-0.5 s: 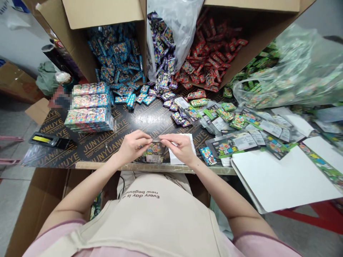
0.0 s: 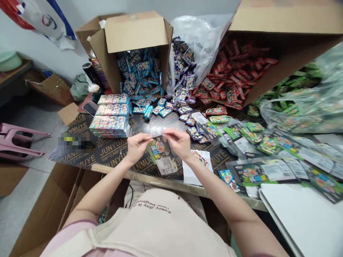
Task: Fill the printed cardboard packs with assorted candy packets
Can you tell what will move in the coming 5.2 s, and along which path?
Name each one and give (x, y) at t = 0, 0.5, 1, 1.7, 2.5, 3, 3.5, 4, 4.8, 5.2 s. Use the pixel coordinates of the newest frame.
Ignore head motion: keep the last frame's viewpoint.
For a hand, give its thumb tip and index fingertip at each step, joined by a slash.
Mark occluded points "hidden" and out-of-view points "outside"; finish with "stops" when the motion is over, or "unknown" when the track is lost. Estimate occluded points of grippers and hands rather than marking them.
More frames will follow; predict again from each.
printed candy pack sleeve: (162, 155) (149, 160) (146, 160) (148, 161) (149, 154) (150, 152) (150, 151) (151, 156) (152, 163) (152, 163)
blue candy packet: hidden (148, 112) (164, 155) (177, 151) (169, 156) hidden hidden hidden hidden hidden
blue candy packet: (166, 112) (166, 112) (166, 112) (166, 112) (166, 112) (166, 112) (165, 133) (172, 142) stops
purple candy packet: hidden hidden hidden hidden hidden hidden (167, 125) (183, 141) (170, 150) (174, 153)
left hand: (153, 140)/(153, 140) (132, 146)/(130, 145) (166, 158)/(166, 152) (156, 174)/(162, 152) (155, 164)/(157, 141) (158, 163)/(159, 143) (159, 163)/(156, 139) (156, 164)/(159, 150) (168, 149)/(164, 141) (173, 156)/(167, 149)
right hand: (164, 135)/(161, 134) (148, 119)/(148, 104) (167, 144)/(160, 139) (175, 159)/(177, 142) (170, 166)/(173, 146) (171, 118)/(169, 107) (170, 126)/(162, 120) (183, 143)/(181, 137) (176, 160)/(181, 144) (180, 153)/(183, 141)

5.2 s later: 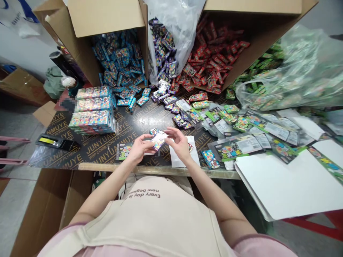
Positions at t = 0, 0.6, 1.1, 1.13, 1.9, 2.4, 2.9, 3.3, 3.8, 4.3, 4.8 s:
printed candy pack sleeve: (132, 151) (132, 151) (138, 150) (138, 151) (144, 151) (150, 149) (149, 140) (141, 151) (139, 152) stops
purple candy packet: (159, 141) (157, 143) (165, 148) (165, 149) (163, 150) hidden hidden hidden hidden hidden hidden
red candy packet: (198, 97) (198, 97) (198, 97) (198, 97) (198, 97) (198, 97) (200, 95) (192, 93) (173, 102) (158, 139) (162, 145)
left hand: (157, 143)/(153, 137) (159, 148)/(158, 143) (147, 160)/(149, 138) (146, 160)/(149, 138) (150, 161)/(148, 134) (155, 158)/(154, 136) (158, 149)/(160, 132) (150, 160)/(154, 142) (154, 138)/(151, 130) (157, 133)/(156, 138) (145, 160)/(146, 137)
right hand: (163, 140)/(166, 128) (154, 155)/(152, 132) (163, 157)/(164, 134) (163, 158)/(163, 135) (161, 161)/(159, 138) (173, 137)/(171, 127) (204, 92)/(209, 91) (197, 94)/(198, 86) (178, 100)/(170, 103) (161, 150)/(163, 125) (161, 153)/(161, 138)

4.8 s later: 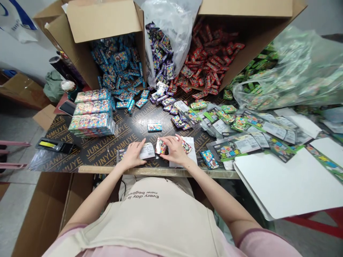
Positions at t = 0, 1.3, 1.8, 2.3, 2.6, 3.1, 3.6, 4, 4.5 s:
printed candy pack sleeve: (137, 153) (145, 149) (145, 149) (142, 151) (142, 151) (144, 147) (155, 145) (158, 149) (157, 150)
green candy packet: (199, 105) (199, 105) (199, 104) (165, 135) (161, 143) (165, 145) hidden hidden hidden
blue candy packet: (210, 159) (211, 147) (202, 135) stops
left hand: (144, 162)/(145, 139) (152, 156)/(154, 139) (152, 157)/(154, 139) (160, 132)/(161, 137) (157, 138)/(156, 145) (148, 156)/(148, 135) (156, 140)/(150, 130) (150, 133)/(151, 135) (153, 133)/(152, 134)
right hand: (160, 154)/(159, 139) (207, 152)/(212, 142) (198, 105)/(200, 98) (171, 133)/(164, 135) (164, 152)/(164, 132) (165, 153)/(166, 137) (168, 129)/(168, 123) (167, 128)/(168, 126) (164, 132)/(163, 132)

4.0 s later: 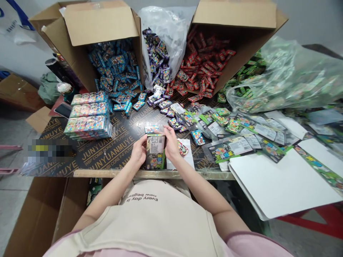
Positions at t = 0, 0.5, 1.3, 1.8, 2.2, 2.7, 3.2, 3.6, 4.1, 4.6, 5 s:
printed candy pack sleeve: (155, 151) (154, 152) (157, 154) (158, 155) (158, 154) (155, 155) (154, 156) (144, 149) (134, 149) (154, 154) (153, 155)
left hand: (147, 135)/(148, 138) (150, 136)/(149, 137) (154, 139)/(152, 141) (158, 142)/(160, 144) (154, 141)/(161, 141) (154, 142)/(156, 143) (156, 142)/(154, 143) (138, 139)/(140, 134) (148, 160)/(152, 152) (153, 143)/(151, 138) (151, 142)/(150, 143)
right hand: (164, 130)/(165, 128) (161, 135)/(160, 135) (161, 137)/(161, 138) (189, 136)/(186, 136) (188, 141)/(186, 142) (161, 135)/(164, 137) (152, 140)/(156, 137) (180, 133)/(179, 134) (186, 137)/(184, 138) (163, 137)/(164, 132) (161, 141)/(162, 136)

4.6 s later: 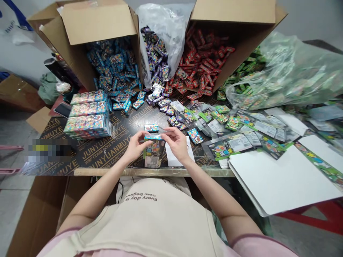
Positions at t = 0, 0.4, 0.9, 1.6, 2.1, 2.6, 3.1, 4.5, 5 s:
printed candy pack sleeve: (153, 151) (151, 152) (149, 152) (144, 155) (140, 147) (90, 146) stops
left hand: (153, 141)/(150, 136) (150, 140)/(149, 141) (149, 143)/(155, 142) (152, 143)/(149, 145) (142, 151)/(144, 146) (100, 152)/(103, 144) (136, 143)/(136, 136) (152, 150)/(145, 156) (152, 156)/(158, 145)
right hand: (162, 135)/(163, 130) (160, 139)/(161, 133) (163, 140)/(161, 137) (148, 141)/(154, 141) (160, 129)/(161, 125) (160, 131)/(158, 121) (192, 123)/(188, 114) (156, 138)/(161, 130) (156, 148)/(153, 136)

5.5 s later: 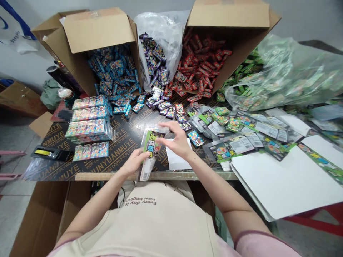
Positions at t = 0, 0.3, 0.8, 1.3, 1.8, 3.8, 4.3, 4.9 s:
second printed candy pack sleeve: (150, 153) (151, 151) (155, 152) (155, 150) (152, 144) (127, 169) (126, 165) (126, 161)
left hand: (151, 152)/(154, 154) (149, 149)/(148, 155) (153, 146)/(151, 146) (155, 151)/(153, 145) (146, 145)/(151, 146) (127, 172)/(128, 169) (114, 181)/(113, 175) (120, 166)/(125, 165)
right hand: (155, 140)/(156, 126) (154, 144)/(152, 141) (156, 138)/(156, 136) (157, 135)/(161, 138) (155, 142)/(156, 136) unknown

